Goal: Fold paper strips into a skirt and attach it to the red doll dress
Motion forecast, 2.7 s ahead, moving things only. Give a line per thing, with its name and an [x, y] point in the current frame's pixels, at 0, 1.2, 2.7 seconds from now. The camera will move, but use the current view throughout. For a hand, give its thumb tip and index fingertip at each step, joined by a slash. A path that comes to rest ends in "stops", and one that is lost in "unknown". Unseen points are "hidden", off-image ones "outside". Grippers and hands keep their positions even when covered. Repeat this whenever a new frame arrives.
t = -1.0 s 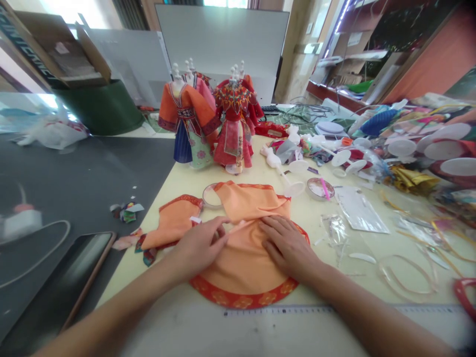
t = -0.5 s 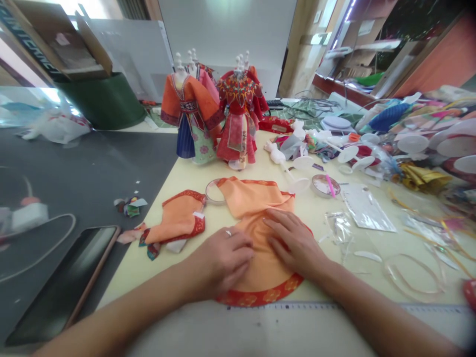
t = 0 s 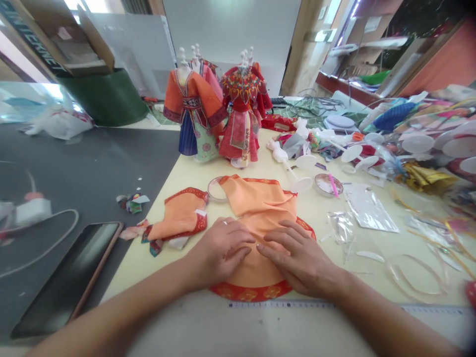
small white paper strip: [225, 223] [228, 226] [225, 237]
right hand: [278, 256]/[259, 250] [276, 259]/[265, 251] [303, 235]/[302, 239]

